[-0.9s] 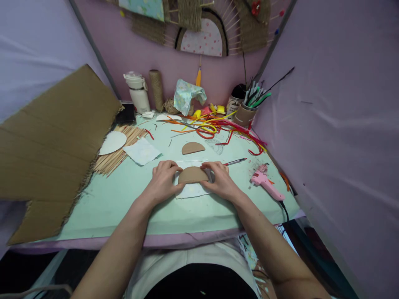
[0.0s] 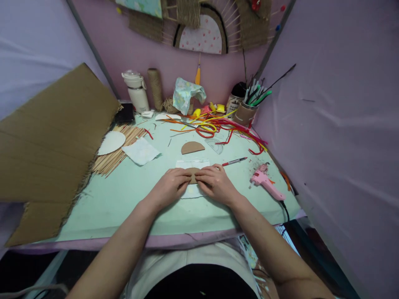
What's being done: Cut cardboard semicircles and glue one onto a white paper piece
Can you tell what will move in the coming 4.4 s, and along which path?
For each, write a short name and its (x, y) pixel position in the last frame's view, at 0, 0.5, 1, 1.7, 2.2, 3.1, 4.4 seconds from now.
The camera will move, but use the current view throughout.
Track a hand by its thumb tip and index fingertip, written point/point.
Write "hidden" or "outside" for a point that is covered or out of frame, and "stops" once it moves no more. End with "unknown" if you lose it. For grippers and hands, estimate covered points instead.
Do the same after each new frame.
brown cardboard semicircle: (193, 175) (193, 175) (192, 176) (189, 162) (187, 162) (186, 156) (185, 152)
white paper piece: (193, 188) (193, 188) (193, 188) (188, 156) (187, 157) (186, 151) (188, 147)
left hand: (188, 181)/(195, 181) (188, 184)/(195, 184) (184, 159)/(183, 155) (181, 150)/(180, 149) (187, 158)/(190, 156) (186, 155)/(186, 151) (188, 155)/(185, 146)
right hand: (198, 181)/(193, 182) (198, 182)/(193, 184) (198, 156)/(195, 153) (191, 159)/(190, 153) (193, 157)/(190, 155) (198, 153)/(195, 151) (194, 152)/(194, 148)

